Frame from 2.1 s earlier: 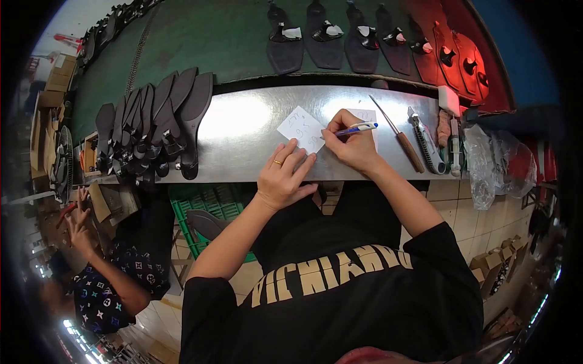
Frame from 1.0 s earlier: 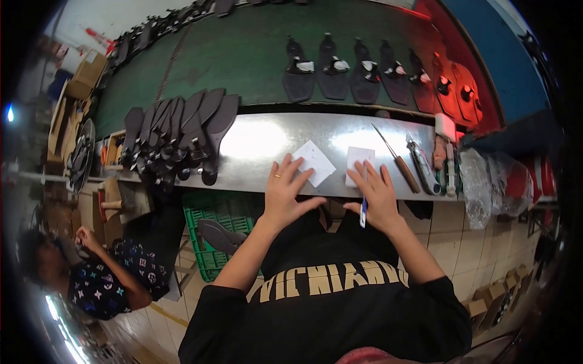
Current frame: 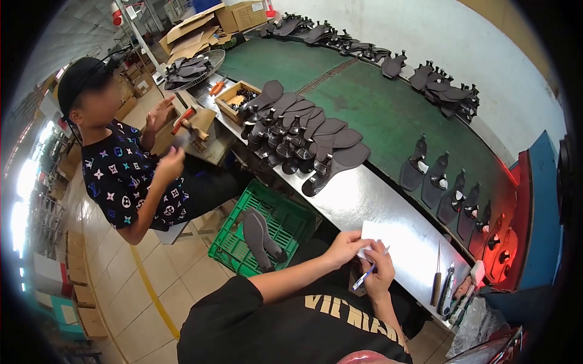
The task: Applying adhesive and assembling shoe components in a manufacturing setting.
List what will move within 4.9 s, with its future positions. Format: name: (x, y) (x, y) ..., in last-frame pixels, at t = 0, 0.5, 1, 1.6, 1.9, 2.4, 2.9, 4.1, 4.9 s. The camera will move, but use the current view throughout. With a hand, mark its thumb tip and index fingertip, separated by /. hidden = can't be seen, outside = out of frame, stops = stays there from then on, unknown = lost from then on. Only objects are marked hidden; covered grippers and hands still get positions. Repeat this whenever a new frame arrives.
white paper slip with handwriting: (374, 234) (223, 90) hidden hidden hidden (278, 101) hidden hidden hidden
white paper slip: (372, 238) (225, 91) hidden hidden hidden (278, 103) hidden hidden hidden
blue and white pen: (369, 271) (402, 253) (435, 297) (468, 360) hidden hidden hidden hidden hidden
black shoe sole: (414, 169) (414, 169) (414, 169) (414, 169) (414, 169) (414, 169) (414, 169) (391, 286) (389, 287)
black shoe heel with white patch: (419, 165) (419, 165) (419, 165) (419, 165) (419, 165) (419, 165) (414, 163) (395, 259) (394, 261)
left hand: (368, 238)/(373, 238) (221, 87)/(217, 89) (270, 86)/(271, 82) (360, 261)/(370, 252) (372, 274)/(382, 262) (398, 172)/(398, 163) (407, 162)/(406, 154) (382, 261)/(390, 248) (378, 266)/(391, 253)
right hand: (363, 261)/(370, 250) (399, 246)/(406, 235) (437, 275)/(439, 265) (474, 356)/(477, 349) (483, 333)/(484, 330) (490, 337)/(494, 332) (469, 310)/(472, 302) (395, 293)/(409, 273) (395, 293)/(408, 274)

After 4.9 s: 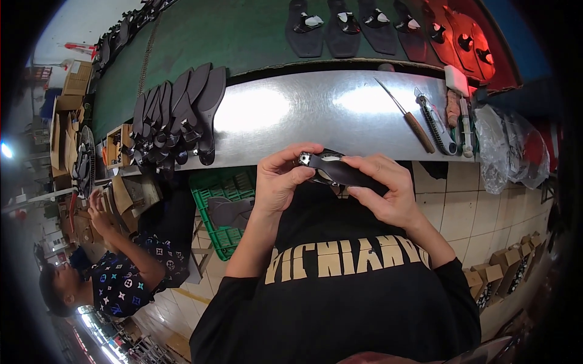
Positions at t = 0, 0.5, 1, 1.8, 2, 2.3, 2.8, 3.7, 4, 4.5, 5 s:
wooden-handled metal awl: (406, 116) (406, 116) (406, 116) (406, 116) (406, 116) (406, 116) (406, 116) (406, 116) (406, 116) (407, 120) (351, 165)
black shoe sole: (355, 175) (366, 181) (371, 187) (368, 186) (369, 186) (366, 188) (364, 184) (369, 186) (370, 182) (280, 111) (352, 87)
black shoe heel with white patch: (314, 162) (323, 169) (330, 177) (330, 171) (329, 172) (331, 172) (327, 172) (326, 188) (333, 183) (262, 162) (326, 151)
left hand: (311, 173)/(312, 149) (313, 181)/(316, 159) (311, 190)/(324, 170) (315, 178)/(327, 153) (318, 180)/(327, 155) (320, 178)/(329, 156) (317, 173)/(318, 138) (329, 179)/(334, 174) (332, 175)/(334, 168) (241, 150)/(252, 145) (310, 123)/(324, 126)
right hand: (356, 189)/(350, 159) (356, 192)/(348, 165) (351, 196)/(344, 169) (347, 187)/(343, 180) (346, 190)/(343, 183) (343, 205)/(343, 189) (343, 197)/(346, 187) (346, 187)/(355, 183) (348, 183)/(349, 179) (387, 114)/(394, 98) (353, 171)/(351, 135)

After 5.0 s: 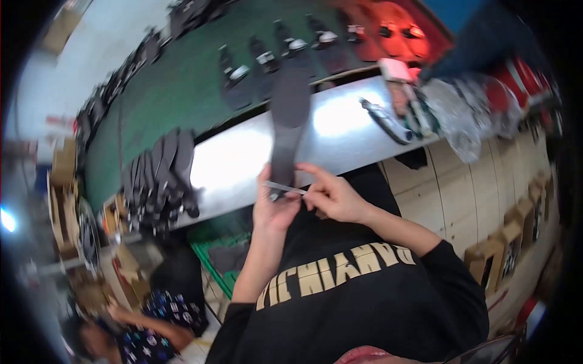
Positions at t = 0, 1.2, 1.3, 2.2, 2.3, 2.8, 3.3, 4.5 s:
wooden-handled metal awl: (303, 193) (277, 200) (277, 200) (338, 126) (332, 122) (340, 124) stops
black shoe sole: (289, 123) (219, 137) (217, 138) (120, 192) (120, 192) hidden hidden hidden
black shoe heel with white patch: (280, 188) (251, 207) (252, 207) hidden hidden hidden hidden hidden
black shoe sole: (236, 83) (236, 83) (236, 83) (236, 83) (236, 83) (227, 107) (323, 147) (299, 195)
black shoe heel with white patch: (235, 75) (235, 75) (235, 75) (235, 75) (235, 75) (205, 95) (265, 180) (261, 192)
left hand: (260, 168)/(273, 166) (215, 187)/(242, 185) (218, 186)/(244, 184) (158, 148)/(151, 143) (194, 108)/(180, 105) (202, 101)/(197, 95) (257, 181)/(255, 167) (262, 204)/(254, 181)
right hand: (308, 198)/(296, 167) (286, 212)/(284, 210) (286, 204)/(286, 202) (345, 129)/(336, 116) (343, 129)/(333, 115) (314, 139)/(307, 132) (314, 157)/(313, 137) (304, 211)/(289, 180)

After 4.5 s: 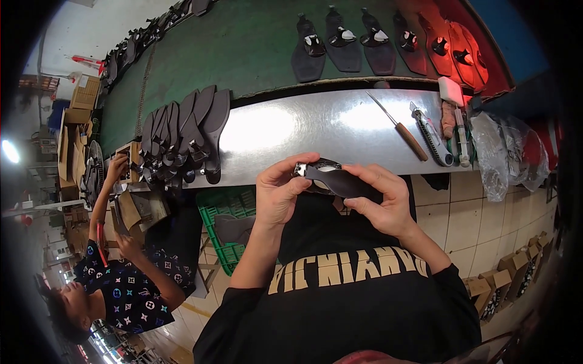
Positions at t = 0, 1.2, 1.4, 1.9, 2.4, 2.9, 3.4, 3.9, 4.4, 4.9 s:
wooden-handled metal awl: (398, 126) (398, 126) (398, 126) (398, 126) (398, 126) (398, 126) (398, 126) (398, 126) (387, 128) (334, 194)
black shoe sole: (351, 185) (368, 194) (372, 197) (367, 193) (362, 195) (358, 195) (372, 195) (361, 201) (318, 134) (341, 132)
black shoe heel with white patch: (312, 170) (322, 181) (328, 188) (329, 182) (326, 184) (324, 186) (328, 198) (326, 204) (283, 182) (305, 182)
left hand: (307, 183)/(307, 156) (306, 203)/(314, 176) (308, 206)/(322, 182) (312, 190)/(325, 165) (316, 191)/(323, 166) (314, 190)/(325, 161) (321, 188)/(335, 179) (329, 191)/(333, 188) (277, 168)/(283, 157) (297, 161)/(309, 162)
right hand: (350, 202)/(347, 167) (351, 203)/(344, 175) (350, 204)/(344, 178) (348, 200)/(344, 189) (344, 212)/(343, 197) (344, 210)/(346, 199) (351, 198)/(362, 195) (348, 198)/(349, 196) (394, 135)/(392, 120) (336, 199)/(335, 161)

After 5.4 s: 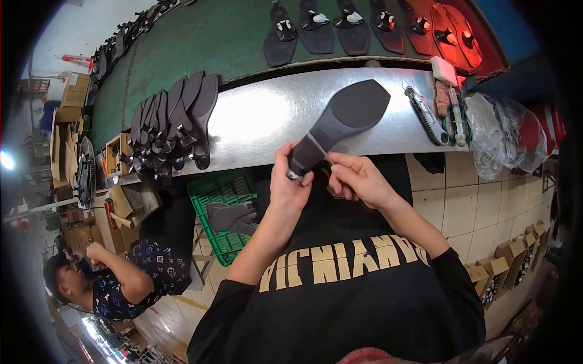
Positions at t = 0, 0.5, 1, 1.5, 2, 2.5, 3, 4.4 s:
wooden-handled metal awl: (332, 163) (330, 172) (318, 171) (297, 202) (367, 102) (393, 95) (400, 106) (400, 106)
black shoe sole: (341, 120) (347, 132) (259, 83) (248, 86) (138, 128) stops
black shoe heel with white patch: (297, 169) (286, 170) (287, 170) (279, 160) hidden hidden hidden hidden
black shoe sole: (280, 39) (280, 39) (280, 39) (280, 39) (280, 39) (280, 39) (337, 115) (347, 171)
black shoe heel with white patch: (284, 29) (284, 29) (284, 29) (284, 29) (284, 29) (276, 35) (311, 121) (300, 161)
left hand: (285, 143)/(300, 146) (245, 149)/(289, 158) (262, 136)/(284, 151) (259, 129)/(272, 140) (102, 159)/(97, 159) (282, 35)/(266, 28) (303, 129)/(307, 110) (294, 171)/(295, 144)
right hand: (334, 171)/(322, 155) (331, 175)/(318, 171) (325, 178)/(324, 171) (305, 206)/(308, 205) (380, 117)/(372, 101) (399, 112)/(395, 90) (350, 108)/(339, 88) (339, 176)/(329, 152)

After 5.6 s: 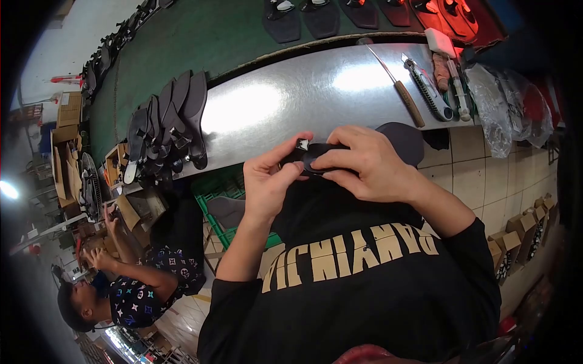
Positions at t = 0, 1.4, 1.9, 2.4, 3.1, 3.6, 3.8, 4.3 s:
wooden-handled metal awl: (397, 84) (397, 84) (397, 84) (357, 115) (319, 172) (311, 160) (307, 186) (311, 162)
black shoe sole: (357, 156) (361, 155) (338, 164) (295, 97) (331, 100) (341, 103) (335, 90) (266, 107)
black shoe heel with white patch: (303, 153) (310, 179) (298, 175) (273, 153) (279, 157) (264, 169) (262, 166) (283, 163)
left hand: (299, 164)/(301, 135) (311, 167)/(320, 159) (294, 159)/(299, 151) (266, 138)/(275, 131) (245, 138)/(283, 134) (221, 154)/(272, 146) (224, 146)/(267, 146) (250, 138)/(277, 141)
right hand: (334, 173)/(324, 164) (333, 171)/(343, 165) (332, 151)/(326, 139) (364, 119)/(351, 108) (319, 175)/(308, 148) (321, 164)/(315, 157) (319, 187)/(311, 184) (319, 167)/(318, 165)

